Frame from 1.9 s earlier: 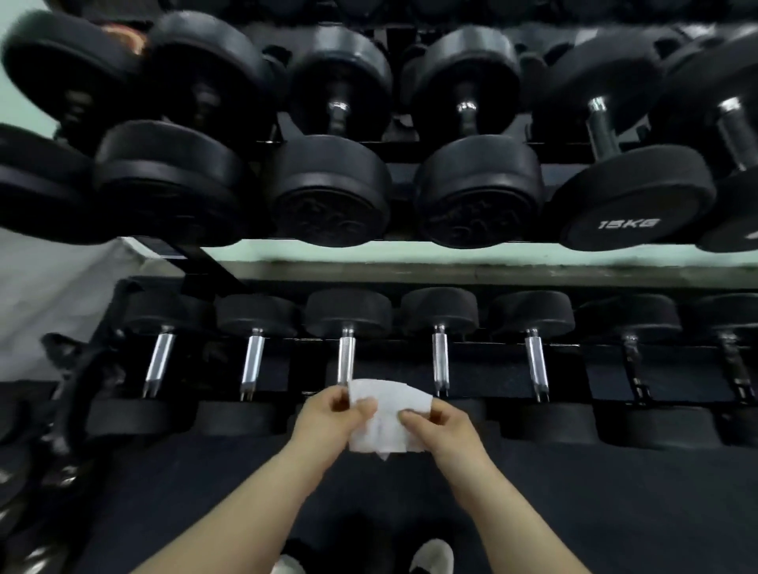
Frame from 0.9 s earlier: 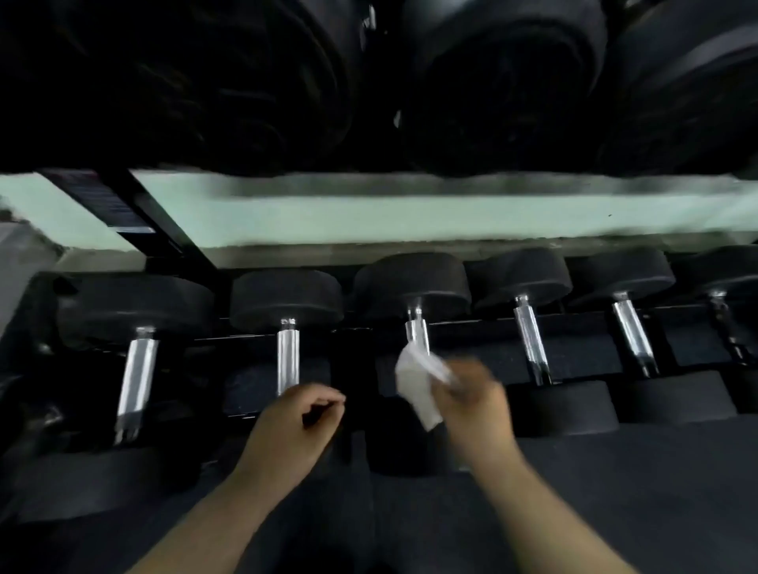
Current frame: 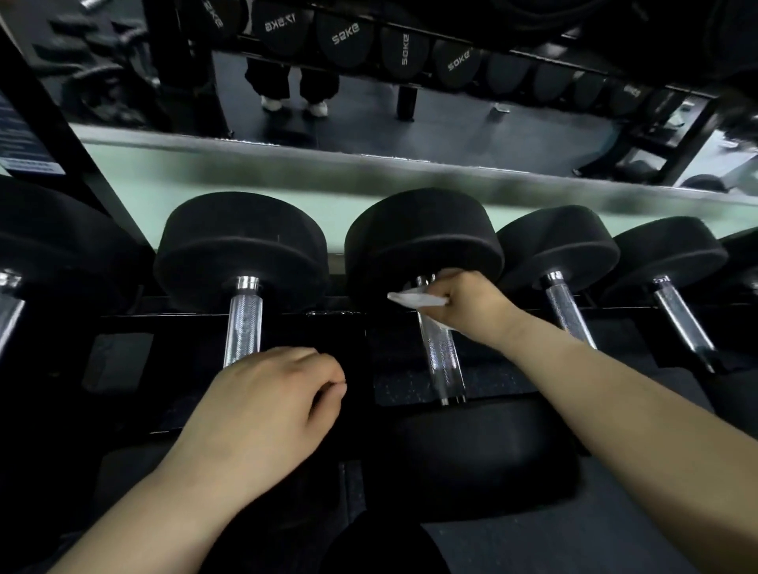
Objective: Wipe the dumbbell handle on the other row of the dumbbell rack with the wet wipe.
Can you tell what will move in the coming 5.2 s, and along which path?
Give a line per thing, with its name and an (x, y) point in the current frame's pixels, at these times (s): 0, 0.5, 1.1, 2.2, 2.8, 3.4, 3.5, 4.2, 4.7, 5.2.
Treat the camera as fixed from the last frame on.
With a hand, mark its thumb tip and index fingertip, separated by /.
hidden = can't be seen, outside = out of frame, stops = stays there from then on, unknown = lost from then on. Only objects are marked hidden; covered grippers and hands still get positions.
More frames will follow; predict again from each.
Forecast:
white wet wipe: (417, 299) (425, 315) (467, 345) (468, 330) (415, 349) (347, 342) (375, 344) (407, 352) (409, 379) (402, 350)
left hand: (347, 392)/(349, 414) (349, 393)/(348, 416) (453, 409)/(459, 379) (443, 427)/(446, 417) (393, 339)/(391, 342) (358, 312)/(357, 328) (384, 319)/(384, 322) (432, 331)/(434, 324) (439, 358)/(439, 346) (405, 332)/(415, 319)
right hand: (416, 303)/(427, 318) (423, 321)/(424, 328) (459, 351)/(464, 348) (460, 329)/(463, 329) (468, 333)/(472, 321) (483, 345)/(480, 360) (483, 345)/(482, 362) (489, 344)/(483, 363) (492, 344)/(485, 350) (497, 347)/(491, 358)

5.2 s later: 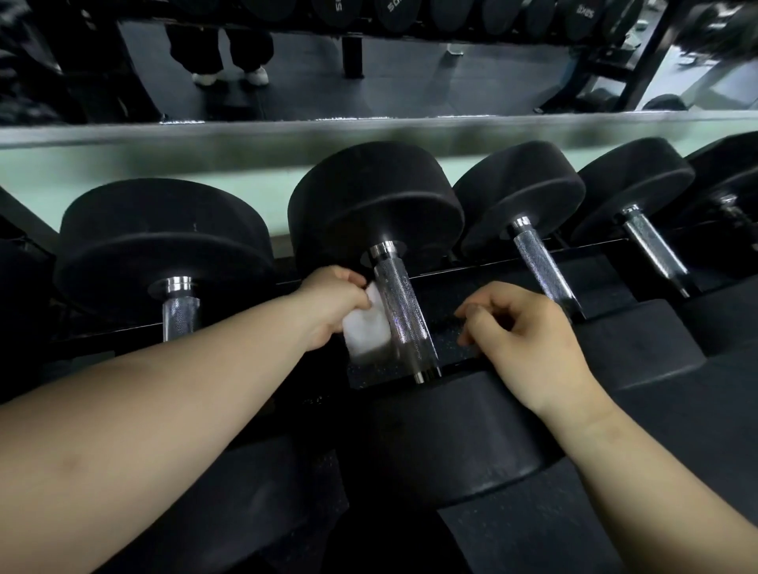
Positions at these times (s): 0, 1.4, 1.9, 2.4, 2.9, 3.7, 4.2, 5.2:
white wet wipe: (368, 327) (368, 317) (370, 353) (223, 351) (166, 381) (150, 320) (150, 334) (189, 394)
left hand: (368, 307)/(376, 292) (375, 304)/(377, 286) (369, 323)/(371, 294) (126, 390)/(90, 398) (106, 482)/(94, 487) (101, 485)/(104, 485) (98, 485)/(105, 482) (102, 482)/(97, 485)
right hand: (462, 310)/(456, 324) (467, 307)/(461, 326) (451, 297)/(461, 264) (245, 325)/(232, 334) (157, 344)/(128, 327) (153, 316)/(161, 305) (152, 326)/(157, 314) (200, 401)/(195, 393)

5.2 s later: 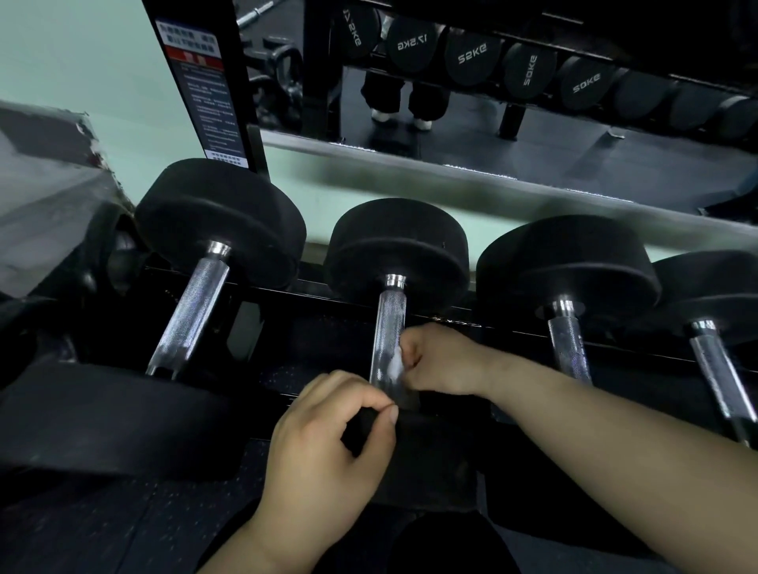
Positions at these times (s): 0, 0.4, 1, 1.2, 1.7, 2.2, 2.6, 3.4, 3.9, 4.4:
white wet wipe: (397, 369) (401, 361) (402, 358) (401, 357) (385, 359) (334, 325) (371, 324) (369, 353) (365, 361) (376, 351)
left hand: (395, 406)/(393, 407) (394, 406)/(396, 409) (403, 395)/(395, 408) (395, 392)/(394, 399) (390, 349)/(402, 324) (324, 310)/(321, 314) (386, 298)/(382, 307) (372, 355)/(378, 349) (395, 319)/(397, 336) (368, 338)/(379, 322)
right hand: (396, 378)/(408, 370) (400, 353)/(411, 356) (398, 350)/(409, 351) (401, 347)/(408, 350) (378, 351)/(374, 347) (392, 363)/(392, 394) (420, 375)/(405, 392) (418, 379)/(408, 397) stops

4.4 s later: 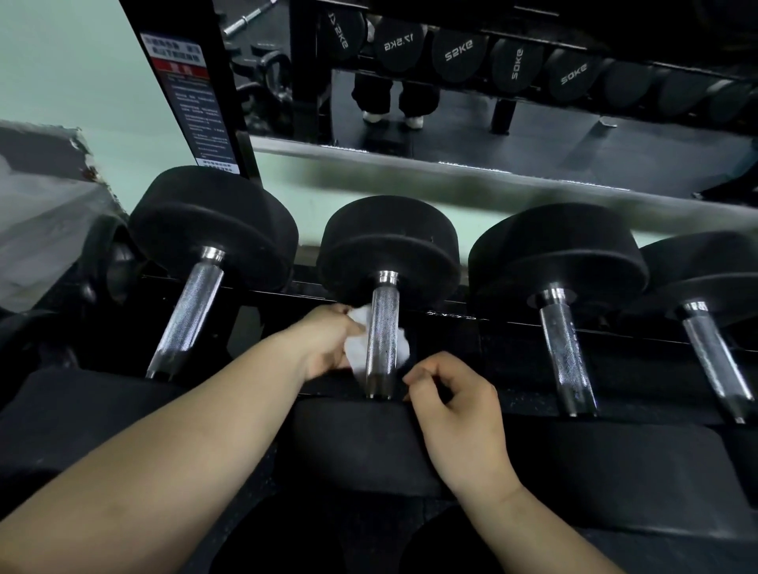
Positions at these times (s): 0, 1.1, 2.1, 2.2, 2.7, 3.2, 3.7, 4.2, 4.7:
white wet wipe: (371, 346) (350, 358) (240, 264) (171, 260) (159, 326) (167, 297) (189, 273) (201, 276) (170, 326)
left hand: (362, 334)/(372, 318) (353, 343)/(364, 324) (120, 353)/(138, 361) (110, 351)/(130, 362) (100, 350)/(114, 364) (100, 353)/(112, 366) (101, 353)/(117, 367) (110, 353)/(122, 367) (132, 337)/(75, 263)
right hand: (411, 373)/(401, 391) (405, 367)/(403, 391) (249, 254)/(243, 236) (195, 256)/(186, 238) (161, 312)/(160, 306) (178, 289)/(168, 287) (205, 278)/(185, 265) (218, 277)/(205, 273) (175, 325)/(160, 324)

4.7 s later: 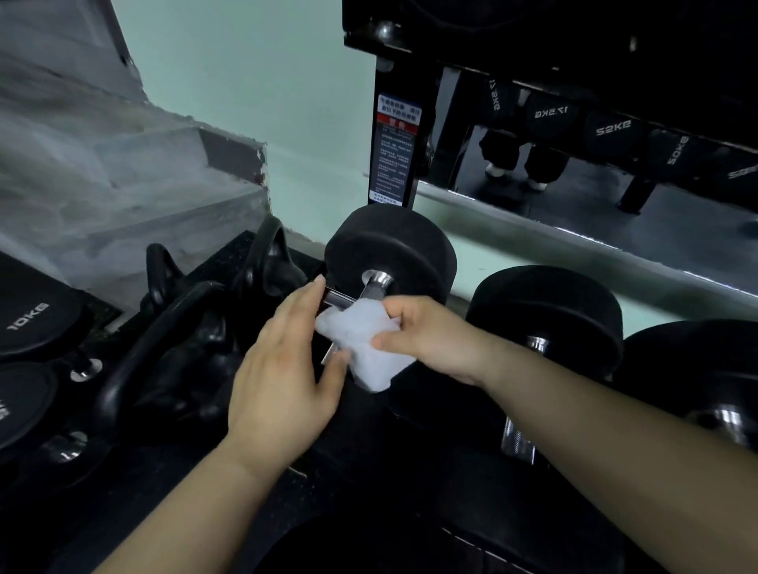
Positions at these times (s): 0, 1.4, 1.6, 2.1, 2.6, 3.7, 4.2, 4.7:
white wet wipe: (366, 341) (357, 305) (344, 333) (333, 341) (344, 291) (345, 351) (376, 323) (368, 340)
left hand: (346, 343)/(325, 273) (358, 312)/(362, 303) (341, 344)/(344, 338) (344, 338)/(341, 335) (338, 286)/(362, 280) (328, 361)/(352, 353) (370, 313)/(385, 316) (364, 328)/(377, 332)
right hand: (367, 340)/(363, 338) (336, 476)/(329, 379) (335, 477)/(328, 379) (336, 475)/(329, 375) (336, 477)/(331, 376) (333, 477)/(329, 380) (333, 475)/(331, 387) (335, 474)/(332, 388)

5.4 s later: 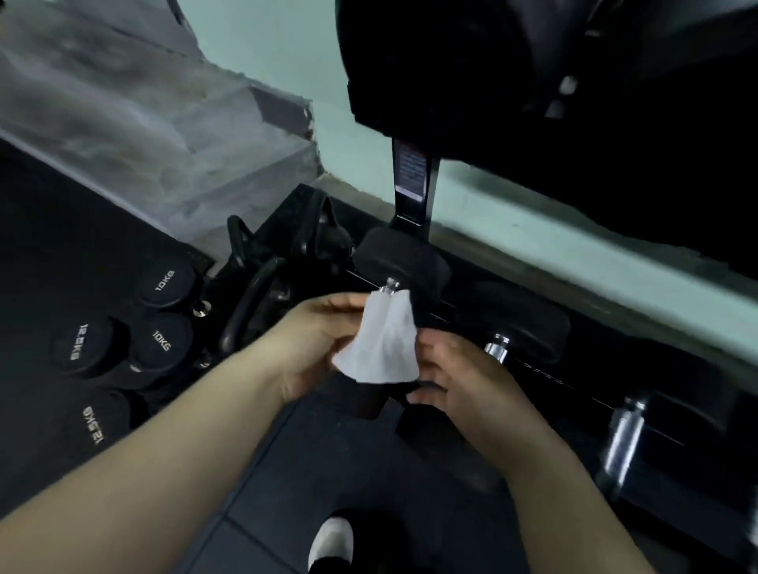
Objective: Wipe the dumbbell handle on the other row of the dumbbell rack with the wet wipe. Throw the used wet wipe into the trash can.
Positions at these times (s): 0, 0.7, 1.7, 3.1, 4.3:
white wet wipe: (383, 340) outside hidden hidden hidden
left hand: (382, 331)/(397, 313) outside unknown
right hand: (406, 349)/(391, 339) outside unknown

